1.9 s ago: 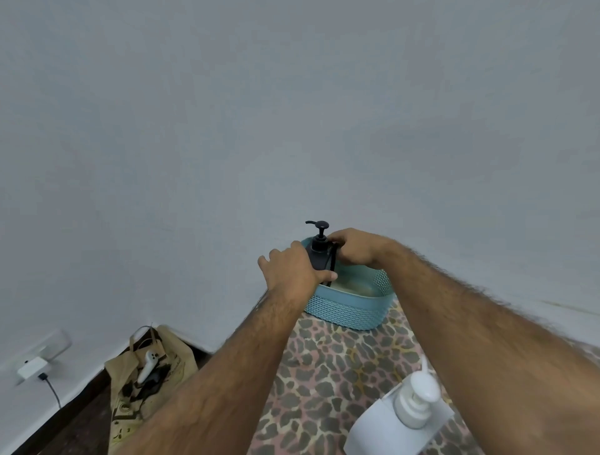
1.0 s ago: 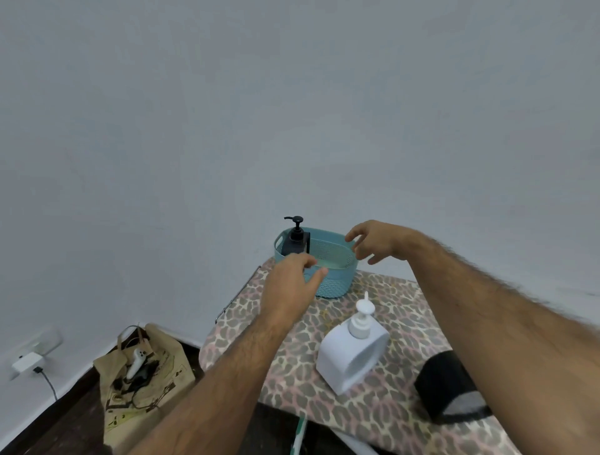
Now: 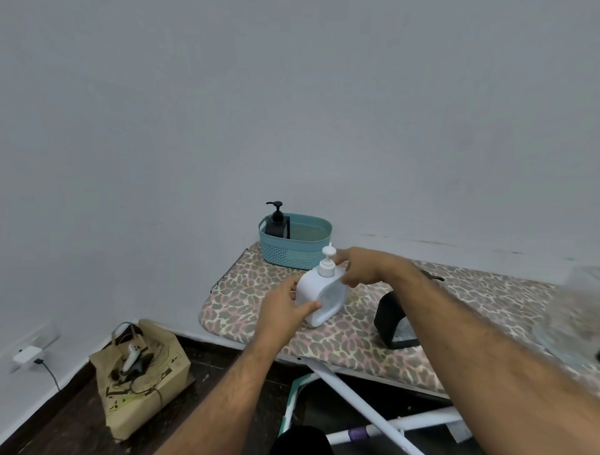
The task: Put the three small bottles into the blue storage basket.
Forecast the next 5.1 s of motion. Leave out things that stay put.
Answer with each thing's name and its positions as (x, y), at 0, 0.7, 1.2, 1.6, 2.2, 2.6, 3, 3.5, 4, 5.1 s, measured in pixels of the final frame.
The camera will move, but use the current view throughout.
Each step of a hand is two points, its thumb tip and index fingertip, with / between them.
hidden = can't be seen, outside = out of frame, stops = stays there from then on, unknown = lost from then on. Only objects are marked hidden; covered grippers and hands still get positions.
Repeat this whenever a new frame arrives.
small white pump bottle: (322, 294) (303, 211) (297, 224) (295, 232) (296, 235) (293, 234) (295, 233) (296, 230) (296, 224) (296, 224)
small black pump bottle: (397, 322) (397, 322) (397, 322) (397, 322) (397, 322) (397, 322) (397, 322) (397, 322) (397, 322) (409, 318)
left hand: (322, 302)/(306, 277) (307, 216)/(292, 204) (305, 226)/(285, 218) (304, 236)/(281, 223) (301, 234)/(282, 223) (297, 234)/(275, 223) (296, 233)/(276, 224) (295, 225)/(280, 221) (350, 237)/(342, 231) (398, 320)/(385, 292)
right hand: (347, 280)/(333, 268) (323, 196)/(313, 190) (314, 212)/(302, 214) (308, 222)/(298, 223) (303, 231)/(295, 229) (304, 234)/(296, 226) (311, 234)/(298, 224) (323, 224)/(315, 210) (374, 206)/(365, 196) (436, 308)/(431, 297)

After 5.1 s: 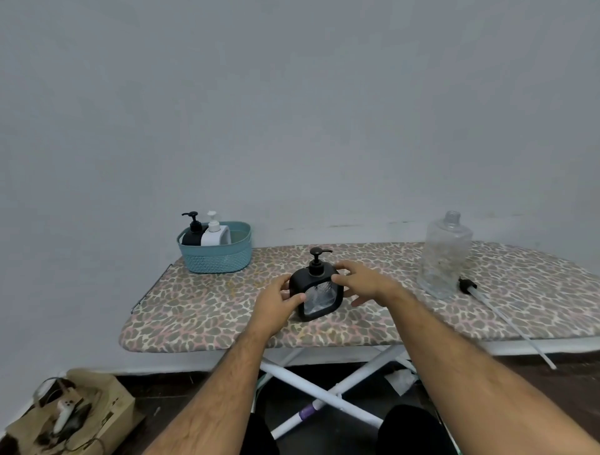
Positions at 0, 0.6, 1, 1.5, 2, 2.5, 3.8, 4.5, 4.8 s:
small black pump bottle: (316, 291) (304, 269) (269, 236) (237, 215) (232, 222) (231, 235) stops
left hand: (304, 294)/(293, 273) (297, 270)/(282, 255) (267, 237)/(250, 226) (241, 223)/(221, 214) (236, 226)/(218, 221) (238, 238)/(222, 239) (225, 237)/(223, 239) (235, 243)/(223, 232) (257, 250)/(247, 240)
right hand: (333, 277)/(332, 269) (321, 247)/(322, 251) (282, 215)/(284, 213) (246, 199)/(250, 192) (240, 207)/(243, 203) (236, 223)/(239, 222) (238, 230)/(244, 235) (247, 230)/(250, 227) (270, 236)/(279, 227)

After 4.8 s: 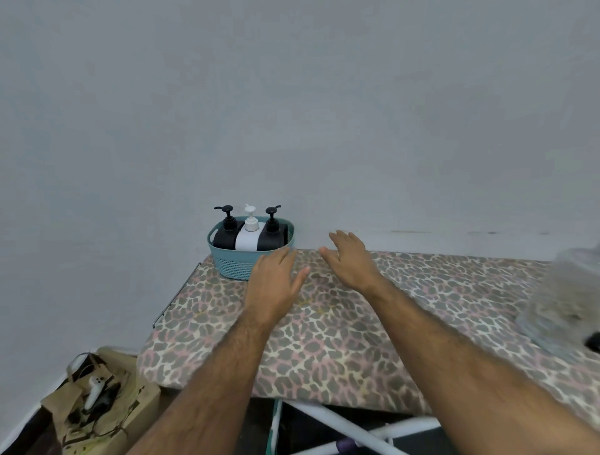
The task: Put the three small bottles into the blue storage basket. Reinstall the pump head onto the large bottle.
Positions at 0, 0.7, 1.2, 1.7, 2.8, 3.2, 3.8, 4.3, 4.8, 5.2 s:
large clear plastic bottle: (565, 302) (565, 302) (565, 302) (571, 298) (431, 279) (392, 290) (392, 290) (394, 290) (391, 291) (390, 293)
black pump head with long tube: (593, 342) (593, 342) (593, 342) (593, 342) (528, 217) (485, 163) (479, 66) (419, 196) (407, 230) (406, 233)
left hand: (307, 266)/(293, 249) (467, 336)/(436, 307) (596, 328)/(540, 280) outside/(561, 268) (474, 299)/(416, 254) (431, 317)/(372, 269) (422, 317)/(372, 272) stops
right hand: (322, 247)/(332, 233) (475, 328)/(479, 304) outside outside (524, 225)/(523, 225) (483, 174)/(478, 167) (474, 81)/(473, 68) (421, 207)/(417, 195) (409, 238)/(407, 225) (405, 242)/(405, 226)

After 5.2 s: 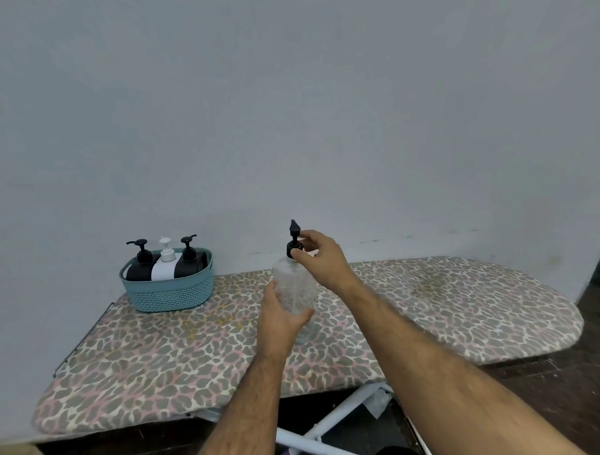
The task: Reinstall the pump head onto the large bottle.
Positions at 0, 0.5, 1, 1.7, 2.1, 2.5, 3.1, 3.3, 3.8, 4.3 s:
right hand: (293, 249)/(293, 237) (280, 250)/(302, 254) (290, 254)/(293, 245) (283, 256)/(289, 249) (293, 255)/(289, 245) (299, 251)/(288, 237) (275, 260)/(291, 250) (299, 253)/(289, 237) (290, 253)/(288, 248) (290, 254)/(289, 249)

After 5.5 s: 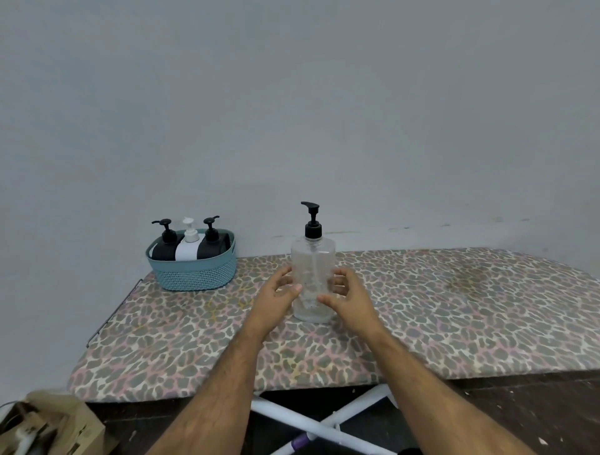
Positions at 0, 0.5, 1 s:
large clear plastic bottle: (313, 277) (290, 237) (283, 241)
black pump head with long tube: (313, 222) (289, 190) (281, 198)
left hand: (299, 284)/(292, 263) (276, 244)/(272, 227) (270, 254)/(265, 235)
right hand: (316, 297)/(330, 272) (295, 249)/(297, 228) (289, 253)/(292, 232)

